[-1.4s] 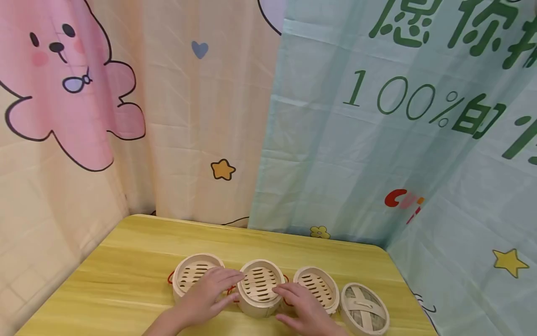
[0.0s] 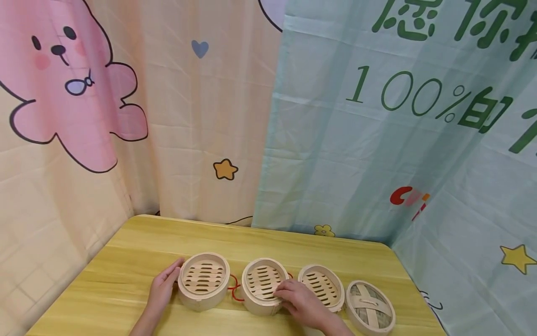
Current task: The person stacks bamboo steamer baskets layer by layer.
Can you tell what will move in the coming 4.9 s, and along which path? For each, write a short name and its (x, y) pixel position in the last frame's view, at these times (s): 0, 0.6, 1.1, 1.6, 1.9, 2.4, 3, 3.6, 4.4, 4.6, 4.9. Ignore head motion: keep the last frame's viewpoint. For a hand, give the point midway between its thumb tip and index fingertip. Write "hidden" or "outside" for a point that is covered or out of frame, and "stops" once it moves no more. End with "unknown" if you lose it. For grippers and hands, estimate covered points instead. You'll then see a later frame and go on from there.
bamboo steamer basket with red handles: (264, 285) (265, 284) (265, 285) (265, 285) (265, 278) (258, 257) (230, 251) (211, 259) (204, 265) stops
right hand: (275, 303) (276, 304) (276, 304) (276, 303) (278, 294) (269, 274) (243, 267) (224, 274) (216, 280) stops

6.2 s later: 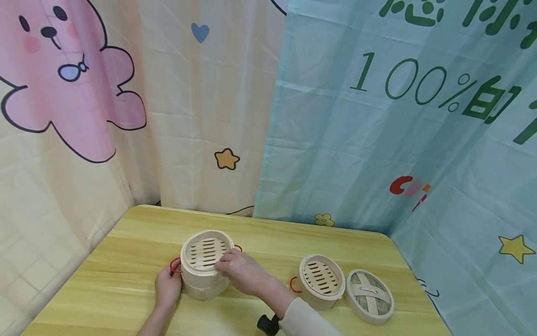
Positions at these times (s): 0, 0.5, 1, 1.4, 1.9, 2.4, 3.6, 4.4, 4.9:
right hand: (217, 274) (209, 275) (205, 276) (205, 276) (206, 275) (225, 268) (333, 288) (337, 294) (333, 294)

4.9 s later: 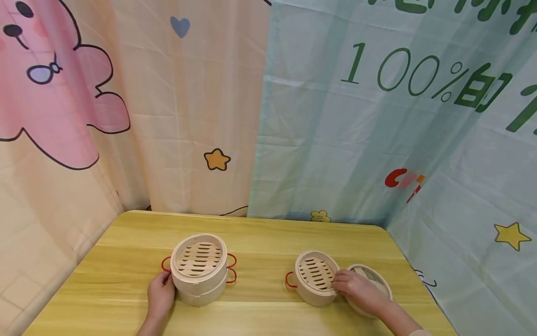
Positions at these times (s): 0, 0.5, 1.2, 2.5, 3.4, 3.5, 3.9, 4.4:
bamboo steamer basket with red handles: (317, 277) (314, 273) (285, 247) (203, 242) (195, 249) stops
right hand: (332, 292) (328, 287) (299, 265) (217, 256) (210, 261) stops

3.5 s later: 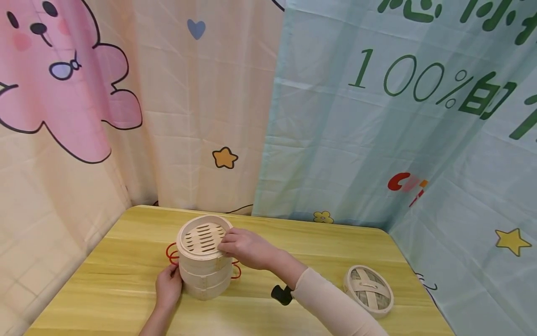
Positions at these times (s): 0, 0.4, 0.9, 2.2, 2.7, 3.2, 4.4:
right hand: (219, 256) (219, 256) (218, 257) (210, 260) stops

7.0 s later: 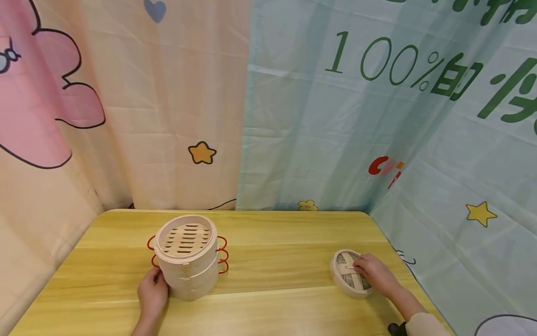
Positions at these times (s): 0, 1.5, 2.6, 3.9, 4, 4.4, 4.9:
woven bamboo steamer lid: (352, 273) (262, 225) (184, 228) stops
right hand: (353, 270) (262, 220) (185, 220) (182, 224) (181, 224) (183, 224) (186, 216)

